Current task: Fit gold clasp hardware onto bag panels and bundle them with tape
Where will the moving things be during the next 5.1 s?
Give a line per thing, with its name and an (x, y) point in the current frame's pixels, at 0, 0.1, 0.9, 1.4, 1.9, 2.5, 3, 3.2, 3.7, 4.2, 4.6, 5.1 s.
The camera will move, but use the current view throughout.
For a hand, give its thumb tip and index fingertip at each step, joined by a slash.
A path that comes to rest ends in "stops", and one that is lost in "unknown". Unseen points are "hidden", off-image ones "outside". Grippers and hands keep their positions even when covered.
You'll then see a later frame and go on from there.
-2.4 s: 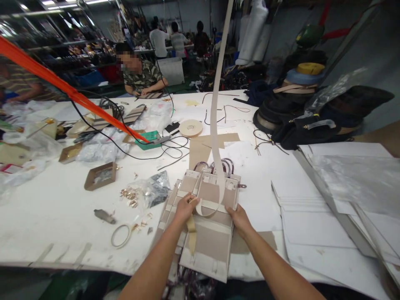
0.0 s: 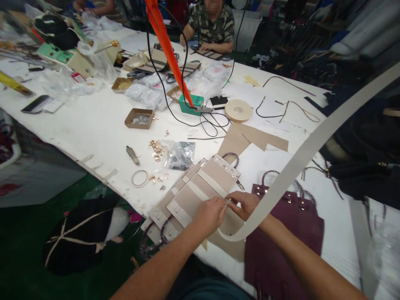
long cream tape strip: (294, 167) (297, 177) (282, 194) (280, 217) (298, 202) (292, 199) (288, 212) (286, 209) (282, 216) (286, 207) (272, 193) (268, 201)
left hand: (224, 207)/(224, 209) (225, 205)/(225, 206) (215, 198)/(218, 193) (215, 196)/(215, 199) (223, 198)/(224, 201) (216, 196)/(218, 196) (213, 202)/(217, 195) (213, 202)/(217, 195) (216, 204)/(215, 202) (215, 199)/(216, 204) (205, 193)/(206, 193) (190, 193)/(193, 192)
right hand: (230, 204)/(228, 203) (230, 201)/(228, 203) (227, 165)/(226, 167) (230, 165)/(230, 163) (229, 196)/(229, 199) (235, 172)/(237, 174) (231, 176)/(240, 169) (230, 173)/(241, 164) (226, 170)/(225, 168) (221, 195)/(220, 197) (218, 158)/(218, 161) (216, 158)/(220, 159)

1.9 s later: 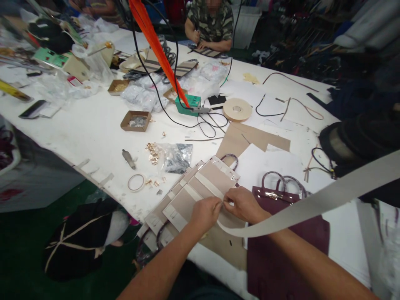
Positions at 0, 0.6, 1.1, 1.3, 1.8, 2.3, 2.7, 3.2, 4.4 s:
long cream tape strip: (301, 210) (295, 206) (290, 220) (289, 217) (284, 226) (288, 216) (273, 199) (268, 207) (292, 222)
burgundy bag panels with beige backs: (200, 194) (200, 194) (200, 194) (200, 194) (200, 194) (200, 194) (201, 196) (203, 198) (221, 221)
left hand: (220, 205)/(222, 208) (214, 202)/(216, 201) (211, 207)/(215, 200) (211, 208)/(215, 200) (213, 210)/(212, 208) (212, 206)/(214, 211) (202, 199)/(203, 199) (187, 198)/(190, 197) (205, 221)/(205, 218)
right hand: (227, 202)/(227, 205) (235, 175)/(236, 177) (230, 179)/(240, 172) (228, 176)/(240, 166) (224, 174)/(223, 172) (218, 201)/(218, 204) (216, 161)/(216, 164) (214, 161)/(218, 161) (233, 189)/(239, 179)

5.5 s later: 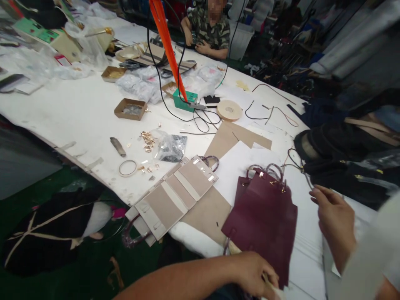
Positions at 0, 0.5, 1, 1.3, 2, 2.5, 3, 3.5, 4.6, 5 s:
long cream tape strip: (369, 254) (279, 212) (260, 212) (254, 197) (252, 201) (251, 210) (270, 194) (276, 203) (260, 178) (268, 186)
burgundy bag panel with beige back: (177, 196) (177, 196) (177, 196) (177, 196) (176, 193) (178, 192) (177, 195) (177, 195) (189, 202) (199, 213)
left hand: outside/(274, 292) (212, 213)/(212, 212) (199, 203)/(200, 207) (196, 191)/(198, 196) (193, 194)/(191, 187) (189, 198)/(184, 211) (195, 205)/(191, 211) (205, 203)/(205, 209) (176, 193)/(178, 194) (193, 202)/(194, 203)
right hand: (309, 188)/(308, 186) (211, 207)/(208, 202) (203, 200)/(200, 203) (205, 179)/(206, 183) (203, 166)/(205, 167) (202, 174)/(206, 167) (196, 202)/(196, 206) (212, 199)/(212, 203) (223, 185)/(221, 187) (227, 193)/(227, 191)

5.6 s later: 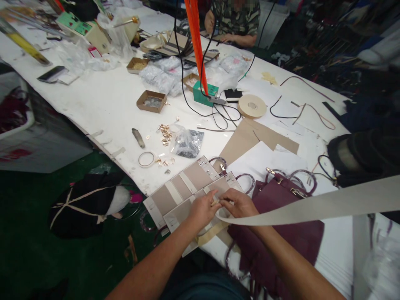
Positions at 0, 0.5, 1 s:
long cream tape strip: (303, 208) (298, 219) (287, 210)
left hand: (219, 205)/(218, 191) (222, 203)/(219, 207) (204, 196)/(203, 198)
right hand: (223, 202)/(219, 201) (225, 202)/(224, 205) (229, 177)/(229, 179)

